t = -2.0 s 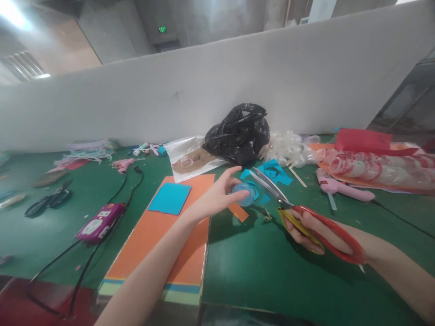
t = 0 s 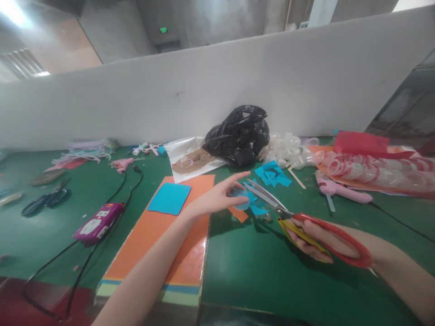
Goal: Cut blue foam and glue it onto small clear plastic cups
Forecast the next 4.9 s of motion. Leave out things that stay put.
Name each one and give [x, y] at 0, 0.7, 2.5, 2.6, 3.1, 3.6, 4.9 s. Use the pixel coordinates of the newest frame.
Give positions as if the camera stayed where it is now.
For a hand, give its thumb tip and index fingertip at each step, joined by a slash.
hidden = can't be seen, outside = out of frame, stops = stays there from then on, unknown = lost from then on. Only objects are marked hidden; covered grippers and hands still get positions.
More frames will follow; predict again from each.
red and yellow handled scissors: [302, 226] [307, 228] [303, 208] [301, 201] [287, 202] stops
small clear plastic cup with blue foam: [239, 198] [242, 198] [229, 183] [230, 183] [236, 186] [265, 204] [268, 206]
curly blue foam offcut: [255, 204] [257, 211] [242, 188] stops
left hand: [249, 200]/[250, 174] [250, 197]/[249, 195] [231, 173]/[226, 171] [231, 172]/[227, 172] [238, 180]/[233, 175] [273, 209]/[263, 195] [276, 216]/[266, 203]
right hand: [298, 220]/[298, 245] [298, 225]/[299, 248] [285, 203]/[299, 213] [285, 201]/[302, 207] [283, 203]/[289, 198] [268, 219]/[267, 198] [268, 215]/[267, 198]

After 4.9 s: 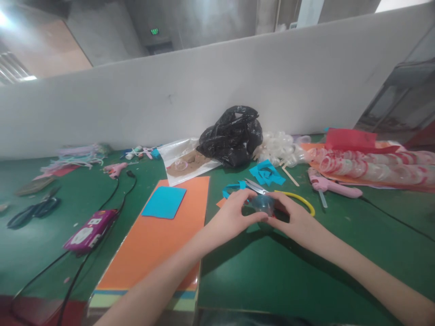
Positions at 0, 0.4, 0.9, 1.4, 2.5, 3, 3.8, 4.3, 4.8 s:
small clear plastic cup with blue foam: [262, 206] [261, 206] [261, 206] [241, 190] [196, 182] stops
blue foam square sheet: [164, 202] [164, 202] [164, 202] [164, 202] [164, 202] [173, 203] [172, 203] [170, 202] [184, 193]
left hand: [270, 215]/[261, 203] [268, 216]/[260, 205] [267, 215]/[259, 206] [245, 190]/[239, 183] [189, 181]/[183, 175] [184, 194]/[178, 193] [178, 193]/[174, 191] [168, 183]/[164, 183] [184, 166]/[169, 179]
right hand: [262, 215]/[261, 198] [262, 216]/[260, 200] [262, 216]/[260, 200] [264, 212]/[263, 195] [273, 207]/[267, 205] [273, 209]/[267, 209] stops

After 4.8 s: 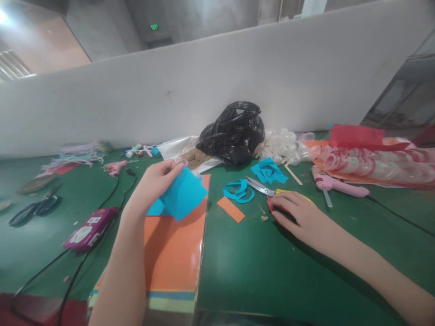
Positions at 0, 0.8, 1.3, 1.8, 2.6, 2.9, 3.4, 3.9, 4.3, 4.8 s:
blue foam square sheet: [182, 193] [242, 194] [244, 187] [231, 184] [161, 197] stops
blue foam square sheet: hidden [246, 191] [249, 186] [261, 175] [252, 189] [250, 191] [248, 191] [243, 188] [246, 183] [248, 193]
left hand: [184, 164]/[168, 177] [232, 176]/[231, 182] [234, 180]/[230, 181] [223, 174]/[217, 179] [146, 194]/[146, 193] [159, 174]/[161, 172] [242, 188]/[243, 184] [237, 183]/[238, 183] [242, 187]/[243, 186] [253, 200]/[257, 197]
right hand: [274, 212]/[268, 210] [254, 185]/[258, 193] [267, 173]/[282, 192] [276, 168]/[265, 176] [269, 175]/[276, 189] [265, 179]/[268, 188] [264, 180]/[261, 183] [260, 197]/[247, 187] [258, 195]/[254, 195] [256, 193]/[256, 192]

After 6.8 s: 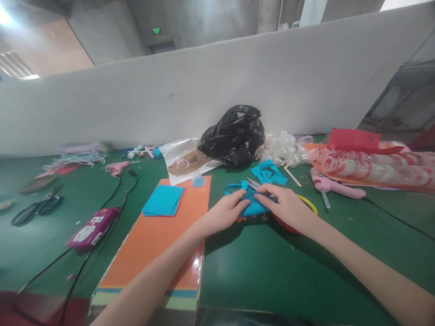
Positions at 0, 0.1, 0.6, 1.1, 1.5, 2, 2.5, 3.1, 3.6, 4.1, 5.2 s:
blue foam square sheet: [253, 203] [253, 201] [253, 187] [255, 187] [255, 189] [253, 187] [249, 188] [253, 204] stops
left hand: [250, 200]/[246, 207] [249, 198]/[243, 206] [243, 186]/[237, 194] [245, 187]/[241, 196] [246, 190]/[241, 199] [242, 187]/[241, 194] [242, 187]/[238, 195] [249, 190]/[249, 196] stops
right hand: [255, 194]/[256, 201] [257, 192]/[257, 198] [286, 167]/[261, 177] [249, 199]/[246, 198] [248, 198]/[254, 206] [255, 191]/[259, 196] [263, 181]/[266, 187] [262, 185]/[271, 195] [261, 185]/[270, 196] unknown

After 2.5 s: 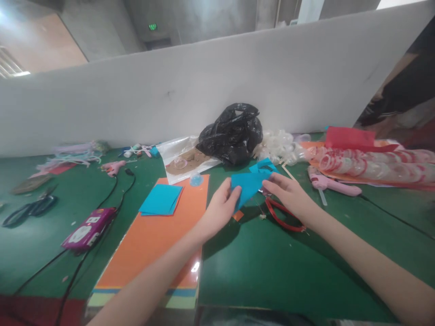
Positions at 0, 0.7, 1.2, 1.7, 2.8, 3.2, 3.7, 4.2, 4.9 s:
blue foam square sheet: [247, 187] [251, 202] stops
left hand: [240, 186]/[237, 193] [247, 189]/[247, 194] stops
right hand: [262, 179]/[264, 186] [260, 183]/[269, 193] [260, 183]/[268, 194] unknown

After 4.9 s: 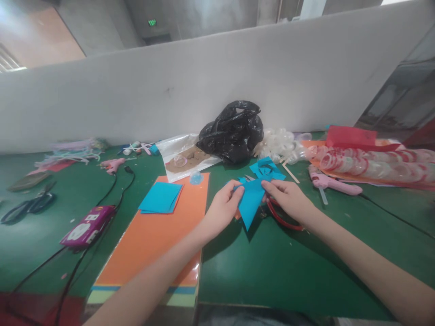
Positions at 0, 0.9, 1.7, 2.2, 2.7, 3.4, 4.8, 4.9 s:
blue foam square sheet: [249, 200] [251, 233] [253, 230] [244, 211] [237, 201] [231, 191] [239, 197] [239, 197]
left hand: [245, 186]/[245, 194] [259, 196]/[255, 198] [251, 187]/[246, 195] [240, 179]/[237, 186] [237, 178]/[230, 186] [229, 171]/[225, 179] [240, 182]/[238, 187] [240, 183]/[238, 189]
right hand: [257, 180]/[266, 200] [248, 200]/[257, 219] [245, 200]/[256, 216] [246, 203]/[262, 216] [246, 200]/[259, 214] [247, 198]/[263, 215] [255, 201]/[242, 202] [253, 200]/[243, 203]

